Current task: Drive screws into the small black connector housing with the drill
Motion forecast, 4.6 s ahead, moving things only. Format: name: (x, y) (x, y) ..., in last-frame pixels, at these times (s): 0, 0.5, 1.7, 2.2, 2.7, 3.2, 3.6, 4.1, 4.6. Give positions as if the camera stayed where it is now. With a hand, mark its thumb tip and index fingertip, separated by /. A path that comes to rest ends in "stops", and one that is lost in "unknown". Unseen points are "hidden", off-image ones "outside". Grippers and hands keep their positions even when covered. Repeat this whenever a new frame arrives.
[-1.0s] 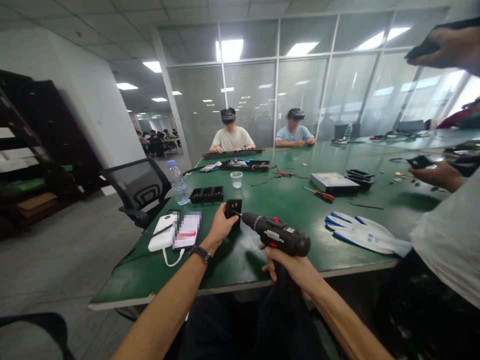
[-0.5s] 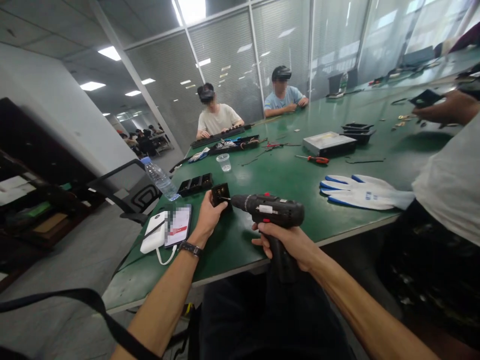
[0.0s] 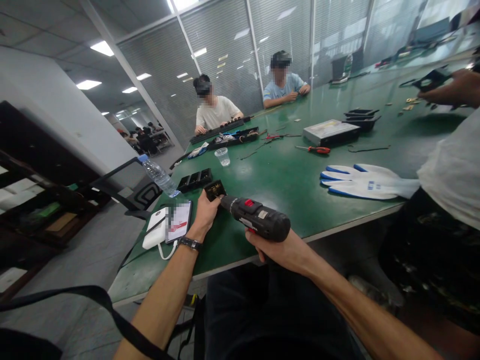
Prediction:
black cordless drill: (259, 219) (270, 207) (263, 211) (261, 211) (263, 210) (261, 211) (263, 209) stops
small black connector housing: (215, 191) (218, 191) (189, 202) (189, 202) (189, 202) (189, 202) (199, 204) (186, 215) (179, 204)
right hand: (248, 236)/(252, 245) (253, 224)/(251, 230) (250, 225)/(251, 236) (249, 227)/(258, 245) (249, 226)/(249, 237) (248, 227)/(249, 235) (249, 224)/(254, 236) (249, 223)/(247, 215) (252, 221)/(250, 224)

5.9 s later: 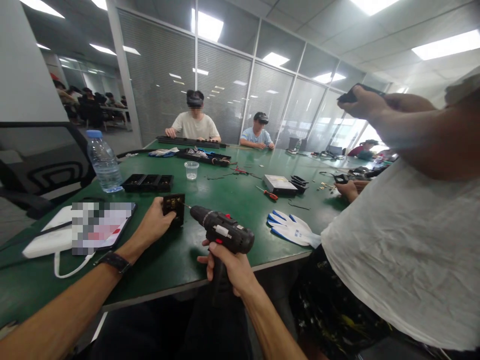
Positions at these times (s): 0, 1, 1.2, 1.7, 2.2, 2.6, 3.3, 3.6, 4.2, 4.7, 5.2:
black cordless drill: (226, 232) (232, 234) (232, 236) (224, 238) (222, 240) stops
small black connector housing: (174, 208) (158, 206) (162, 206) (175, 205) (173, 203) (171, 202) (176, 204) (175, 206) (171, 206) (166, 203) (172, 207)
left hand: (176, 212)/(171, 202) (165, 199)/(176, 199) (168, 204)/(174, 196) (178, 212)/(179, 201) (182, 210)/(180, 203) (182, 208)/(179, 202) (183, 211)/(179, 204) (183, 211)/(179, 203) (181, 209)/(178, 201) (185, 210)/(179, 201) (186, 211)/(180, 203)
right hand: (212, 244)/(205, 246) (214, 243)/(207, 244) (214, 245)/(207, 245) (205, 252)/(199, 250) (205, 254)/(199, 254) (204, 253)/(200, 257) (201, 257)/(200, 260) (201, 256)/(199, 260) (202, 253)/(199, 254) (202, 254)/(199, 254) (199, 256)/(197, 264)

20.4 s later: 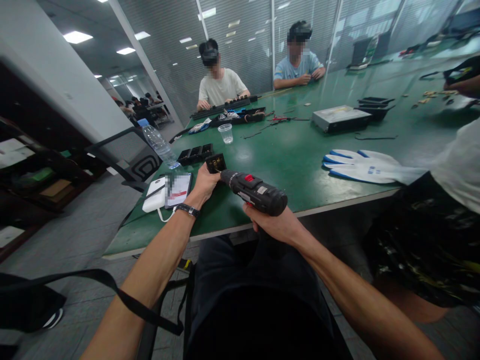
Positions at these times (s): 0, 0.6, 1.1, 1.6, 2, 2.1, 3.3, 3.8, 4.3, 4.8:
right hand: (246, 209)/(252, 220) (247, 212)/(251, 218) (246, 210)/(245, 210) (246, 207)/(244, 209) (245, 206)/(243, 208) (246, 205)/(242, 206) (246, 207)/(244, 214) (246, 208)/(244, 212) (246, 209)/(247, 215) (247, 209)/(248, 216)

